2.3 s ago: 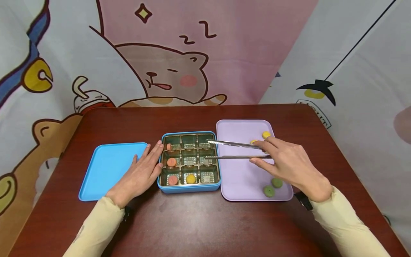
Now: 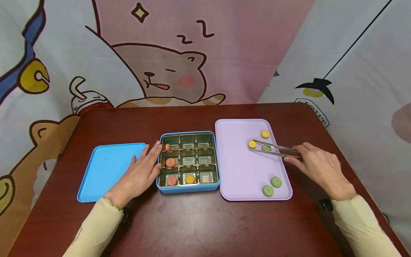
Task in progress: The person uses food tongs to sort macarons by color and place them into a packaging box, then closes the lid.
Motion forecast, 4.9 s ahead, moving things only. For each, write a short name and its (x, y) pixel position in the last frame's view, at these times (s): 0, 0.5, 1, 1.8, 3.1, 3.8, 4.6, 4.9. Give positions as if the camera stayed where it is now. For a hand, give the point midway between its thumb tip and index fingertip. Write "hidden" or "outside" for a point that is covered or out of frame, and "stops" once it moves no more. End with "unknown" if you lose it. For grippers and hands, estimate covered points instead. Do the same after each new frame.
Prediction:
metal food tongs: (277, 150) (277, 150) (277, 150) (274, 153) (265, 153) (255, 154) (240, 154) (234, 153)
yellow macaron: (252, 144) (252, 144) (251, 145) (247, 146) (237, 147) (222, 149) (203, 154) (197, 155)
right hand: (296, 157) (296, 157) (295, 157) (291, 159) (282, 161) (271, 160) (250, 157) (244, 155)

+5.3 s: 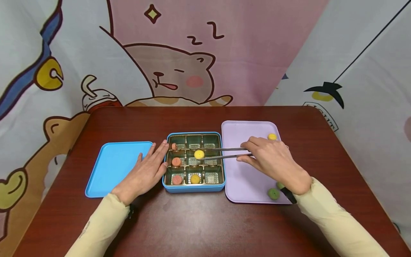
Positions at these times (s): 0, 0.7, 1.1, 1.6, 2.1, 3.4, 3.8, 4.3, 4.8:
metal food tongs: (236, 152) (230, 151) (227, 151) (226, 150) (224, 149) (263, 143) (279, 141) (291, 143) (297, 146)
yellow macaron: (199, 154) (195, 155) (193, 157) (193, 157) (192, 159) (195, 163) stops
right hand: (245, 154) (238, 153) (236, 153) (236, 155) (234, 153) (280, 151) (296, 149) (308, 150) (316, 156)

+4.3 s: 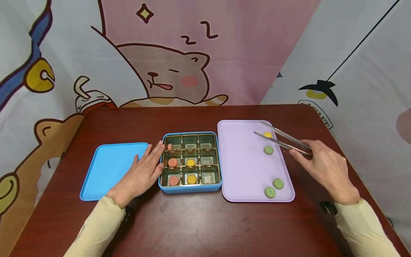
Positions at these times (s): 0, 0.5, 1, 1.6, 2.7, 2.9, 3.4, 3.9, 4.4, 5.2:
metal food tongs: (286, 141) (293, 144) (293, 145) (289, 147) (288, 148) (288, 147) (283, 146) (271, 144) (254, 144) (235, 142)
yellow macaron: (268, 135) (268, 135) (268, 136) (263, 138) (263, 139) (263, 138) (256, 136) (240, 135) (221, 137) (200, 140)
right hand: (303, 148) (311, 154) (311, 155) (307, 156) (306, 155) (306, 155) (300, 155) (286, 153) (267, 150) (246, 146)

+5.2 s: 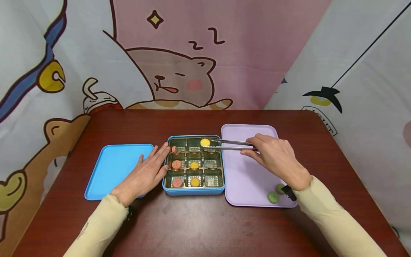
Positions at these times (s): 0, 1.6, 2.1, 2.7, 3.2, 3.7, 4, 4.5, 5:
metal food tongs: (239, 146) (225, 142) (222, 141) (231, 140) (253, 145) (279, 149) (293, 156) (303, 164) (300, 167)
yellow macaron: (205, 143) (194, 145) (193, 146) (196, 149) stops
right hand: (250, 150) (233, 146) (231, 146) (240, 144) (266, 151) (296, 159) (310, 165) (319, 172) (316, 176)

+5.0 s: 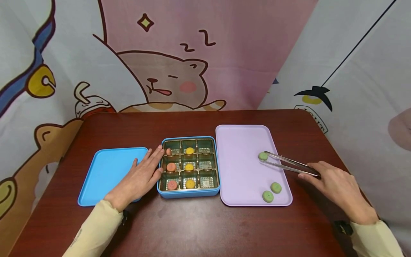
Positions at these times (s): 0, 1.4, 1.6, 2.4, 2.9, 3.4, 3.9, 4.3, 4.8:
metal food tongs: (293, 165) (291, 164) (289, 164) (276, 166) (266, 168) (256, 172) (252, 173) (248, 173) (243, 170)
green macaron: (263, 156) (260, 156) (257, 156) (242, 158) (230, 163) (218, 170) (213, 174) (210, 177) (205, 179)
right hand: (309, 173) (306, 172) (304, 172) (289, 172) (277, 174) (266, 175) (260, 176) (256, 176) (252, 174)

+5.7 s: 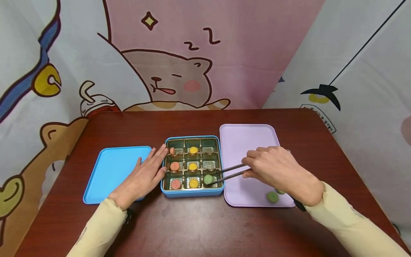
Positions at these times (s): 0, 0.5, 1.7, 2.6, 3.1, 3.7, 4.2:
metal food tongs: (243, 168) (247, 168) (292, 169) (328, 190) (327, 191) (324, 186) (324, 187)
green macaron: (281, 191) (281, 191) (281, 191) (281, 191) (281, 191) (280, 181) (281, 181)
right hand: (252, 172) (257, 172) (309, 176) (338, 195) (336, 196) (333, 191) (332, 191)

